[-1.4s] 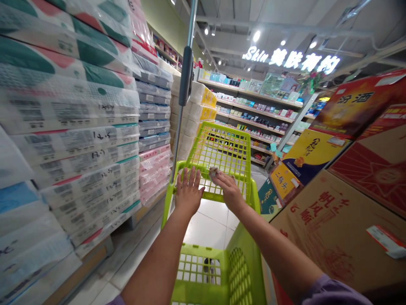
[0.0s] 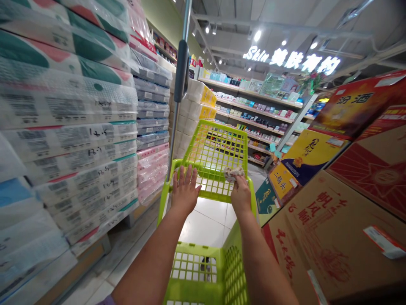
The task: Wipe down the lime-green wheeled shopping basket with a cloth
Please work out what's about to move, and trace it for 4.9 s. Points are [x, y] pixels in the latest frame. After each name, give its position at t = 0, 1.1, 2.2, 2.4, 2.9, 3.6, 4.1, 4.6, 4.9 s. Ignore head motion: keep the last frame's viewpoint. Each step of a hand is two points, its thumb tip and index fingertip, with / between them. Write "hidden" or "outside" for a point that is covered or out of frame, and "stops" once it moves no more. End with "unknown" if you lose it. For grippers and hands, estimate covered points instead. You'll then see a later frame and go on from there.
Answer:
small crumpled grey-white cloth: [233, 174] [215, 177] [207, 152] [208, 171] [206, 187] [220, 159] [216, 188] [233, 149] [229, 168]
right hand: [237, 182]/[231, 175] [222, 188]/[218, 178] [213, 165]/[201, 157] [214, 181]/[203, 176] [215, 189]/[209, 189] [226, 167]/[220, 161] [222, 191]/[218, 191] [238, 155]/[235, 147] [235, 178]/[231, 167]

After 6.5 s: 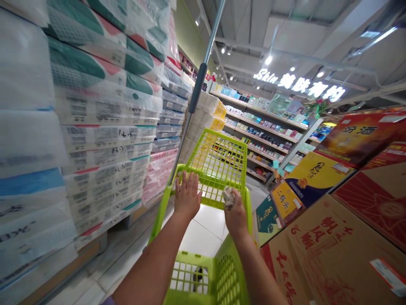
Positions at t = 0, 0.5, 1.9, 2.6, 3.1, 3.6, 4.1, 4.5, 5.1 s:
small crumpled grey-white cloth: [228, 197] [225, 152] [211, 162] [223, 181] [225, 184] [232, 148] [217, 184] [221, 152] [214, 169]
left hand: [201, 192]/[197, 176] [202, 192]/[198, 176] [202, 193]/[201, 177] [220, 201]/[226, 190] [218, 196]/[225, 193] [228, 156]/[235, 154] [214, 193]/[220, 190] [218, 158]/[225, 149] [208, 179]/[217, 175]
right hand: [231, 202]/[230, 189] [225, 158]/[223, 151] [211, 176]/[202, 168] [223, 198]/[232, 183] [222, 198]/[227, 185] [217, 199]/[226, 184] stops

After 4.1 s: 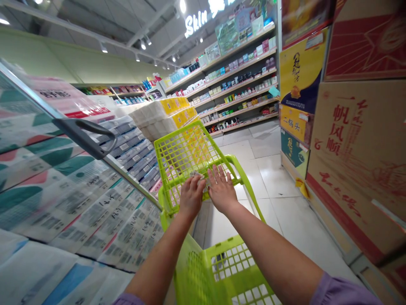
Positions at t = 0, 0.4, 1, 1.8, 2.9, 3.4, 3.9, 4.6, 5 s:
small crumpled grey-white cloth: [199, 178] [177, 153] [186, 169] [161, 157] [164, 165] [176, 173] [188, 195] [186, 167] [200, 191]
left hand: [201, 188]/[205, 180] [179, 159]/[177, 148] [188, 181]/[194, 171] [163, 162]/[162, 152] [166, 170]/[164, 159] [179, 179]/[178, 169] [193, 198]/[191, 192] [190, 174]/[193, 165] [203, 199]/[204, 188]

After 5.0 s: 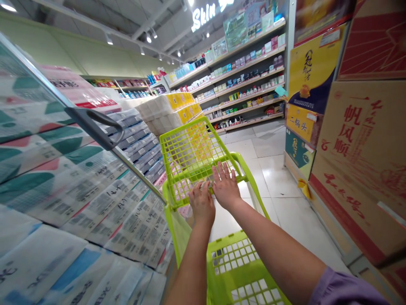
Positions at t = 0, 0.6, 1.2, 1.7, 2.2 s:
small crumpled grey-white cloth: [206, 186] [213, 176] [221, 164] [221, 155] [217, 182]
left hand: [208, 193]/[209, 182] [192, 193]/[187, 181] [204, 193]/[195, 182] [202, 194]/[195, 181] [201, 195]/[193, 182]
right hand: [214, 183]/[213, 168] [200, 199]/[194, 197] [221, 164]/[218, 155] [225, 157]/[218, 154] [223, 187]/[216, 176]

